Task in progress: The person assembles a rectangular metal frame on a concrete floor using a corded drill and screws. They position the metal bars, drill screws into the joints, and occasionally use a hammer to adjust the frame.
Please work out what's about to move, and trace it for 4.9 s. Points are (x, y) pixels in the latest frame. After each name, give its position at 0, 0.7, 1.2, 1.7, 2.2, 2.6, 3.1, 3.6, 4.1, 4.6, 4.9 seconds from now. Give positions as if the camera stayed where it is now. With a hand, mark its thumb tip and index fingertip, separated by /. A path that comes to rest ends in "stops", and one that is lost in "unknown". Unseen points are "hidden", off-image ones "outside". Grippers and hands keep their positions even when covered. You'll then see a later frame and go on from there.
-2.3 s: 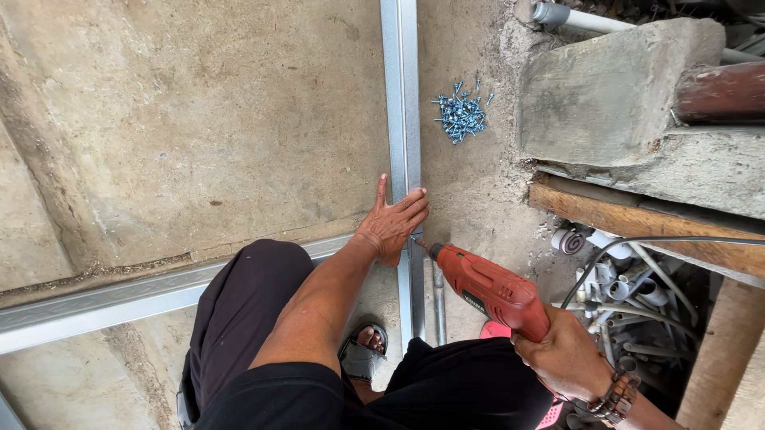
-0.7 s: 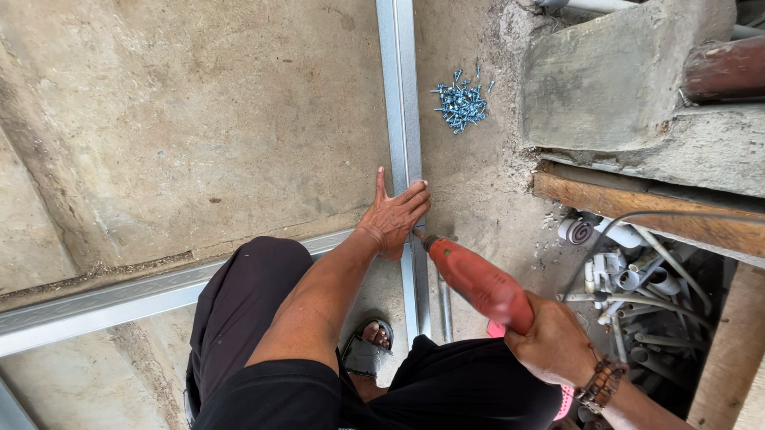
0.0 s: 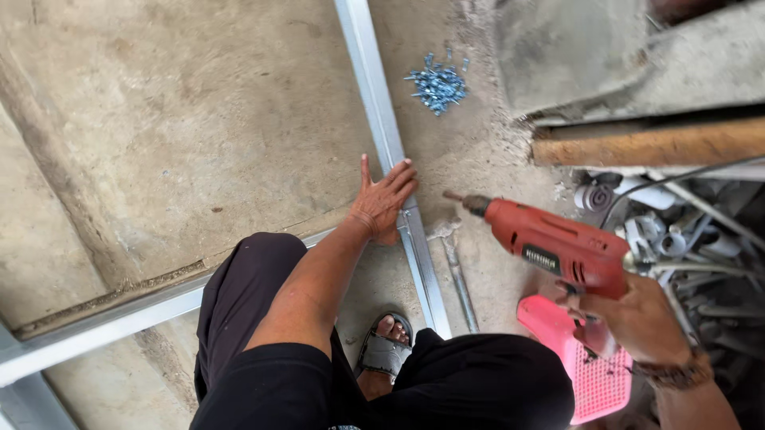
red corded drill: (556, 247) (499, 191) (490, 187) (488, 195) (487, 195) (489, 190) (519, 167) (430, 127) (522, 138) (518, 151) (409, 174)
small blue-silver screw: hidden hidden hidden hidden (416, 94) (387, 149) (156, 191) (249, 171) (366, 138) (365, 94) (257, 115)
left hand: (390, 234)/(414, 181) (344, 247)/(340, 194) (380, 152)/(385, 134) (417, 116)/(428, 95) (418, 106)/(419, 108) (395, 150)/(388, 152) (145, 171)/(156, 179) (242, 156)/(244, 159) (370, 123)/(362, 132) (361, 72)/(362, 80) (235, 104)/(250, 110)
right hand: (570, 298)/(563, 275) (515, 217)/(503, 204) (501, 214)/(511, 212) (495, 217)/(500, 225) (492, 222)/(499, 228) (504, 212)/(496, 224) (552, 179)/(561, 180) (473, 206)/(491, 188) (531, 211)/(546, 202) (536, 220)/(546, 209) (452, 227)/(464, 206)

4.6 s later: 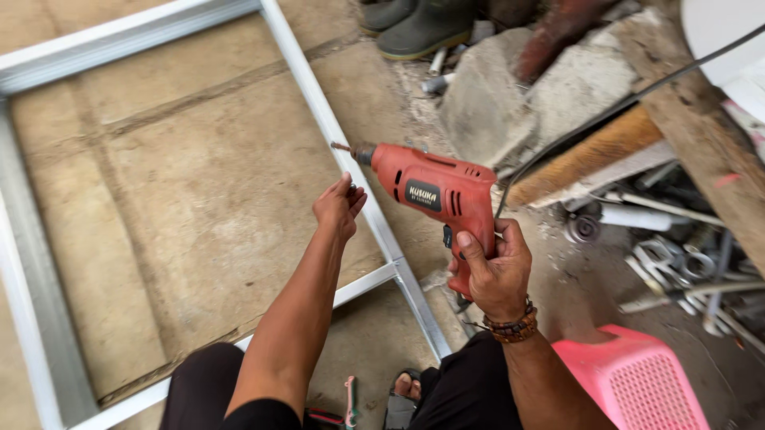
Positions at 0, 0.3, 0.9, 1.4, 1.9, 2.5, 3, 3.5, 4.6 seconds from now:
red corded drill: (435, 191) (367, 224) (317, 230) (302, 237) (289, 237) (247, 263) (249, 272) (264, 273) (159, 332)
small blue-silver screw: (353, 189) (277, 216) (229, 227) (211, 233) (188, 238) (140, 271) (120, 304) (154, 306) (81, 400)
left hand: (346, 174)/(349, 180) (262, 211)/(273, 214) (216, 228)/(229, 222) (199, 233)/(211, 226) (178, 240)/(190, 231) (133, 272)/(144, 262) (120, 415)/outside (149, 406)/outside (158, 396)/outside
right hand: (462, 236)/(476, 230) (406, 257)/(416, 242) (357, 261)/(365, 243) (342, 265)/(353, 244) (327, 266)/(335, 244) (283, 300)/(263, 277) (285, 307)/(265, 279) (299, 306)/(282, 281) (202, 340)/(185, 333)

